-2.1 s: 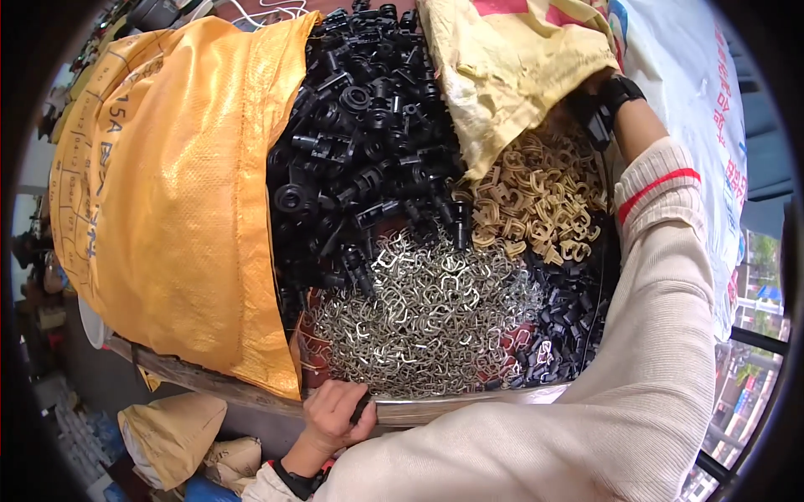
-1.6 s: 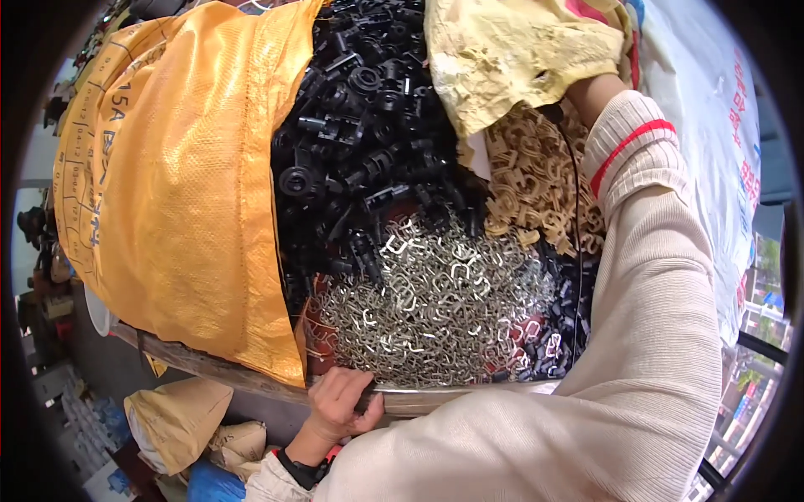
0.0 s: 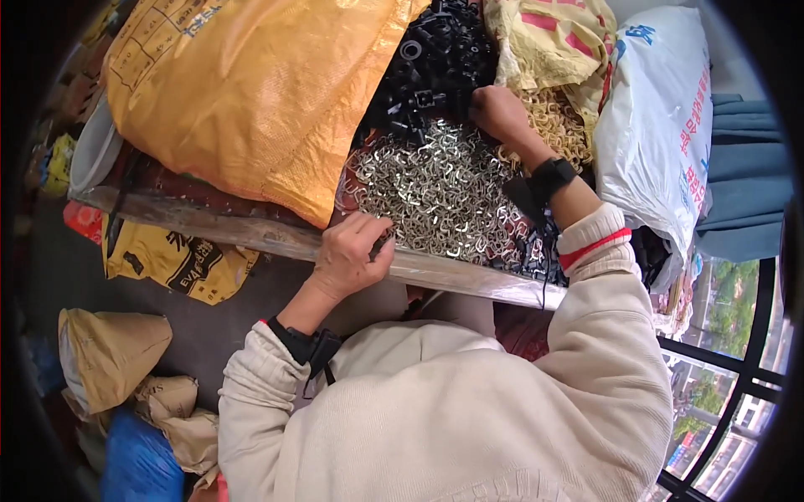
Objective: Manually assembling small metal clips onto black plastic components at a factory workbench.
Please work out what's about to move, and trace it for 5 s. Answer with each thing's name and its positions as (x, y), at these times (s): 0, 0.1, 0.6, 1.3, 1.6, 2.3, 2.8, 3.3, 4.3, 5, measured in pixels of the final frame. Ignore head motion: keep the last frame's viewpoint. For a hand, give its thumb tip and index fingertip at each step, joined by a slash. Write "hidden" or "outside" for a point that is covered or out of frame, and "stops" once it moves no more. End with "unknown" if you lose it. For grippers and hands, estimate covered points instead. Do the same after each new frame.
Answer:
black plastic core with stem: (379, 243) (376, 238) (402, 244) (438, 253) (410, 255) (410, 247) (438, 256) (448, 257) (442, 257) (455, 240)
left hand: (385, 242)/(384, 225) (386, 238)/(385, 224) (386, 240)/(384, 227) (434, 261)/(437, 237) (411, 262)/(415, 252) (400, 249)/(407, 243) (441, 269)/(440, 260) (468, 261)/(462, 254) (467, 261)/(463, 259) (444, 240)/(456, 233)
right hand: (463, 109)/(477, 107) (468, 105)/(478, 98) (455, 110)/(471, 103) (438, 291)/(447, 281) (498, 269)/(500, 265) (488, 231)/(491, 228) (495, 233)/(494, 228) (474, 252)/(477, 248) (471, 260)/(470, 268) (481, 240)/(482, 235)

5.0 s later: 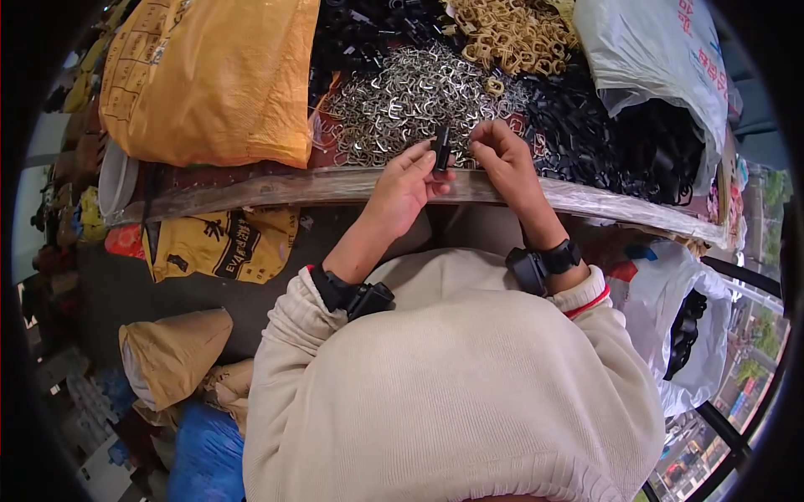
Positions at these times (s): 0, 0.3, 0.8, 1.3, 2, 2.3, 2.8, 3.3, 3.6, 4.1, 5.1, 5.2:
black plastic core with stem: (442, 151) (444, 156) (452, 176) (437, 174) (435, 171) (430, 165) (447, 178) (438, 164) (440, 169) (444, 176) (432, 175) (428, 175)
small silver metal clip: hidden hidden hidden hidden hidden hidden hidden (451, 168) (447, 172) (446, 187) hidden hidden
left hand: (428, 152)/(443, 143) (426, 158)/(442, 148) (430, 175)/(450, 167) (421, 173)/(441, 173) (416, 174)/(437, 174) (410, 171)/(431, 169) (425, 180)/(445, 175) (416, 169)/(433, 166) (421, 175)/(434, 168) (427, 181)/(440, 178) (420, 185)/(429, 177) (417, 185)/(427, 177)
right hand: (474, 146)/(474, 142) (466, 160)/(468, 121) (452, 182)/(447, 133) (485, 147)/(485, 129) (479, 148)/(485, 139) (483, 133)/(486, 136) (450, 166)/(443, 169) (462, 171)/(465, 168) (460, 170)/(462, 172) (458, 185)/(461, 180) (499, 83)/(506, 81) (497, 85)/(503, 87)

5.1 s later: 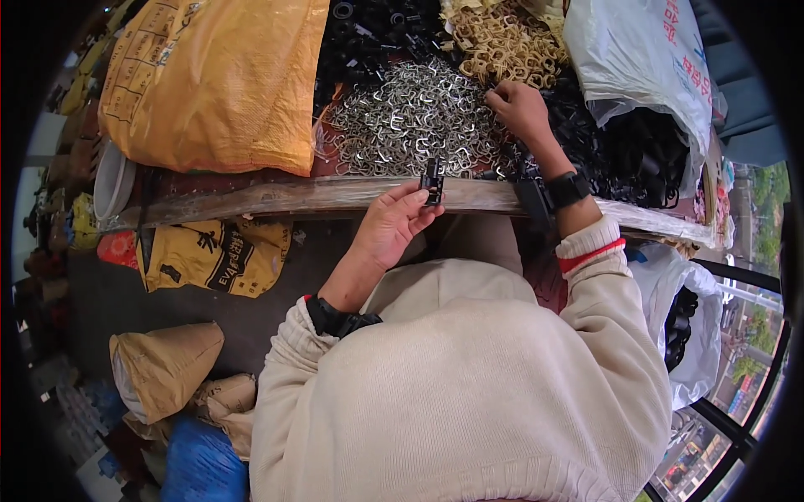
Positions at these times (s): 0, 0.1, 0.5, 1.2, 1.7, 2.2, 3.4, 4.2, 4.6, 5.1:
black plastic core with stem: (432, 183) (428, 184) (443, 185) (436, 188) (437, 191) (436, 191) (445, 196) (439, 195) (446, 184) (435, 183)
tan plastic clip: (492, 92) (488, 95) (445, 188) (436, 193) (437, 196) (436, 196) (444, 200) (438, 198) (445, 189) (433, 185)
black cylindrical handle with loop: hidden hidden hidden hidden hidden hidden hidden (620, 130) (481, 167) (476, 175)
left hand: (421, 193)/(429, 185) (418, 193)/(427, 185) (429, 191)/(439, 185) (427, 194)/(439, 190) (428, 198)/(439, 194) (427, 197)/(439, 193) (430, 194)/(444, 197) (423, 191)/(437, 194) (433, 181)/(442, 177) (429, 179)/(437, 171)
right hand: (493, 96)/(499, 95) (491, 98)/(497, 100) (456, 178)/(451, 182) (495, 170)/(496, 166) (490, 153)/(493, 145) (491, 154)/(494, 145) (490, 193)/(488, 178) (621, 142)/(631, 125) (484, 168)/(479, 160) (476, 168)/(488, 157)

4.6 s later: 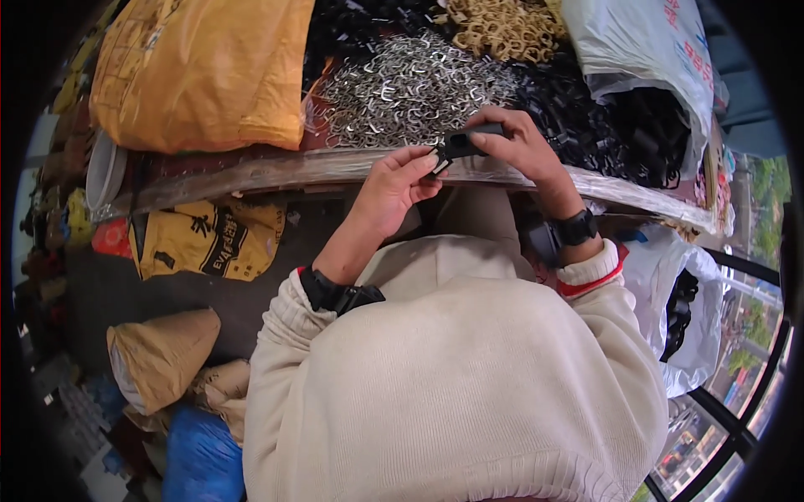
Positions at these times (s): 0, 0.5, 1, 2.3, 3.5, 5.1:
black plastic core with stem: (440, 157) (428, 156) (414, 155) (426, 181) hidden hidden
tan plastic clip: (438, 162) (425, 157) (406, 159) hidden hidden hidden
black cylindrical handle with loop: (476, 139) (474, 146) (494, 118) stops
black cylindrical handle with loop: hidden hidden (553, 78) (457, 178) (628, 187) hidden
left hand: (426, 154)/(435, 150) (421, 150)/(430, 143) (395, 153)/(408, 142) (425, 170)/(435, 168) (395, 160)/(408, 148) (399, 166)/(411, 156)
right hand: (479, 140)/(473, 132) (470, 139)/(483, 127) (553, 60)/(562, 61) (462, 168)/(470, 169) (660, 179)/(632, 151) (495, 142)/(499, 139)

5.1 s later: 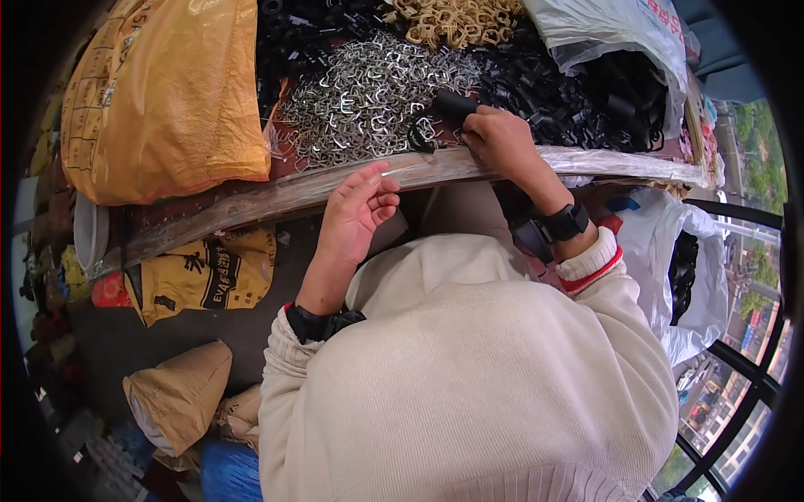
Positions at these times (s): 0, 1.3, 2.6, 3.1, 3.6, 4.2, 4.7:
right hand: (469, 133)/(472, 130) (467, 133)/(473, 126) (486, 119)/(490, 120) (489, 122)/(493, 123) (491, 120)/(494, 121) (488, 118)/(492, 117) (450, 141)/(452, 139)

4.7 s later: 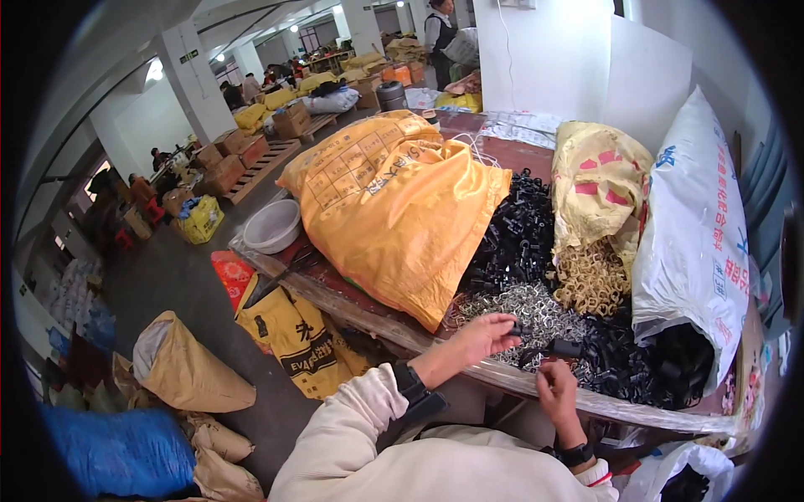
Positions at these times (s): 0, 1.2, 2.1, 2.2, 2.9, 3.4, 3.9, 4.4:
black plastic core with stem: (515, 330) (519, 373) (518, 384) (520, 386) (512, 384) (504, 370) (505, 357) (513, 364)
small silver metal clip: hidden hidden hidden hidden hidden (542, 326) (533, 341) (516, 363)
left hand: (508, 323)/(512, 319) (513, 368)/(520, 370) (509, 382)/(519, 387) (509, 385)/(520, 390) (500, 382)/(511, 386) (492, 369)/(503, 372) (493, 358)/(503, 359) (501, 363)/(509, 364)
right hand: (546, 374)/(548, 372) (526, 379)/(528, 376) (526, 405)/(525, 390) (525, 408)/(523, 392) (540, 342)/(542, 335) (544, 332)/(547, 328) (540, 341)/(540, 337) (525, 364)/(521, 356)

